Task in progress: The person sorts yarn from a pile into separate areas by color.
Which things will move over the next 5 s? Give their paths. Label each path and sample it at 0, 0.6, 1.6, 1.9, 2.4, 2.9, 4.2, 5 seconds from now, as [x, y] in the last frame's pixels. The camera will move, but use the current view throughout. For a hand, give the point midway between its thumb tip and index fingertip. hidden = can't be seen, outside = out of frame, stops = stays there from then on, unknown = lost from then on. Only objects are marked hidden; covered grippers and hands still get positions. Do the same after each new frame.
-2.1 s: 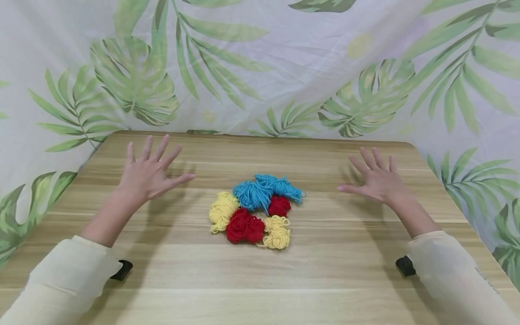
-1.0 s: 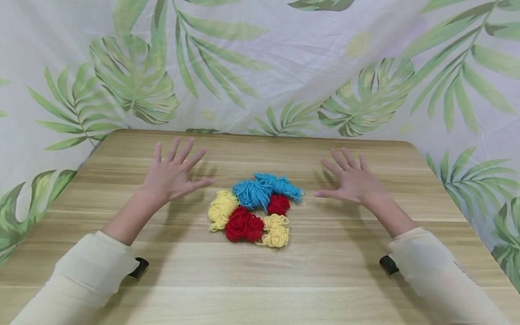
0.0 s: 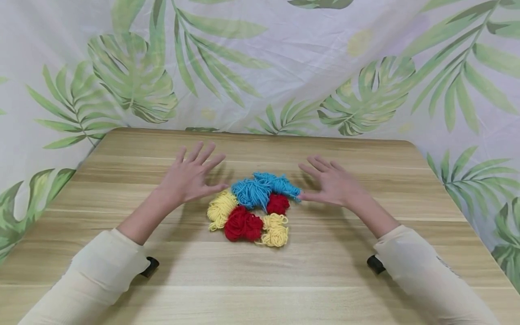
narrow blue yarn bundle: [279, 184] [279, 184] [279, 184] [277, 184] [282, 181] [295, 179] [330, 168] [355, 167]
left hand: [216, 170] [225, 172] [238, 178] [242, 179] [246, 181] unknown
right hand: [290, 179] [279, 182] [272, 185] [273, 185] [281, 181] [293, 179] [330, 171] [352, 171]

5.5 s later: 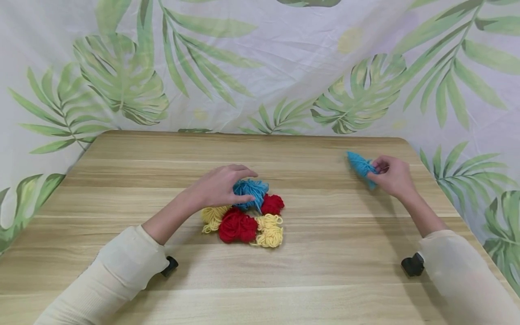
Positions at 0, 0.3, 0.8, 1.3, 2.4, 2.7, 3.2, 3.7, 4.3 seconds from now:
round blue yarn bundle: [250, 194] [250, 194] [250, 194] [249, 194] [249, 193] [248, 189] [252, 180] [262, 177] [269, 174]
left hand: [247, 188] [246, 187] [244, 190] [240, 193] [236, 192] [235, 187] [237, 180] [248, 177] [258, 172]

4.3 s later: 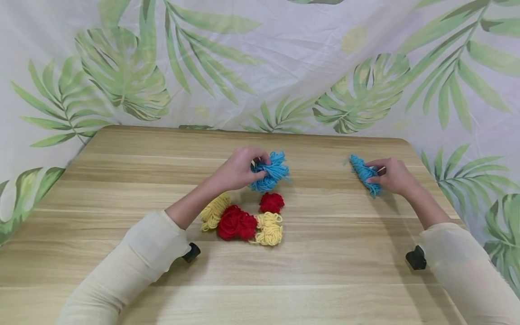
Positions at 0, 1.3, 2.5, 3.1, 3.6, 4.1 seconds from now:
round blue yarn bundle: [270, 172] [287, 175] [306, 179] [319, 182] [328, 180] [337, 179]
left hand: [258, 170] [277, 170] [295, 172] [308, 174] [317, 172] [326, 171]

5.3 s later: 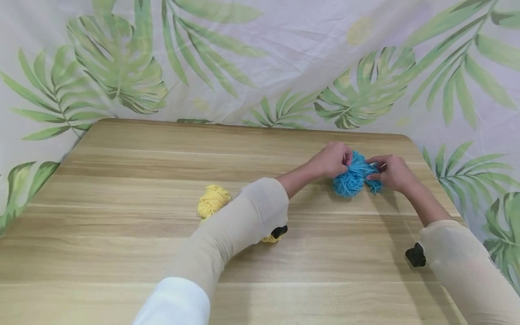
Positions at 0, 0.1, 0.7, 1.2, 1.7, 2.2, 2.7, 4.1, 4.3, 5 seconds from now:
left hand: [335, 167] [335, 167] [336, 167] [335, 165] [334, 165] [329, 163] [312, 164] [243, 176] [241, 178] [238, 192]
right hand: [355, 170] [355, 170] [355, 170] [355, 170] [356, 170] [355, 170] [356, 170] [346, 157] [336, 159] [296, 173]

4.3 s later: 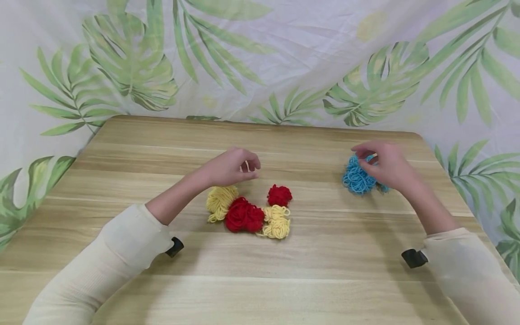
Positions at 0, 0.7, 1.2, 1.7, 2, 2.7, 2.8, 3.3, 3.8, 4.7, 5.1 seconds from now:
large red yarn bundle: [245, 217] [245, 217] [245, 217] [246, 216] [247, 214] [257, 197] [258, 195] [258, 178] [258, 165] [248, 149] [248, 146]
left hand: [249, 174] [246, 188] [249, 213] [247, 217] [247, 211] [255, 190] [255, 186] [255, 169] [253, 156] [246, 139] [243, 135]
right hand: [345, 156] [304, 170] [297, 171] [296, 171] [295, 169] [289, 174] [287, 175] [282, 178] [279, 180] [276, 180] [271, 185]

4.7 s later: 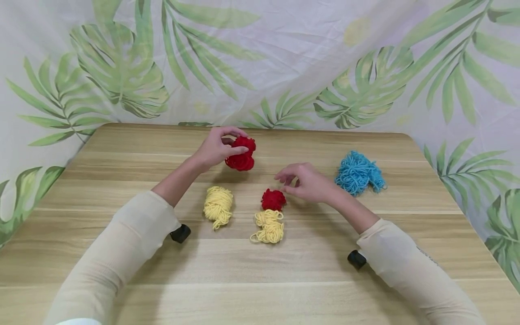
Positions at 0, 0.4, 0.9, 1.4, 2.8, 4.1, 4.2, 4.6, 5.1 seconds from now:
small red yarn ball: [273, 200] [273, 200] [273, 200] [274, 199] [274, 200] [279, 173] [279, 171] [278, 166] [278, 162]
left hand: [238, 144] [236, 141] [231, 138] [233, 137] [228, 148] [236, 149] stops
right hand: [269, 184] [265, 189] [263, 195] [262, 199] [263, 200] [271, 173] [271, 171] [269, 167] [269, 162]

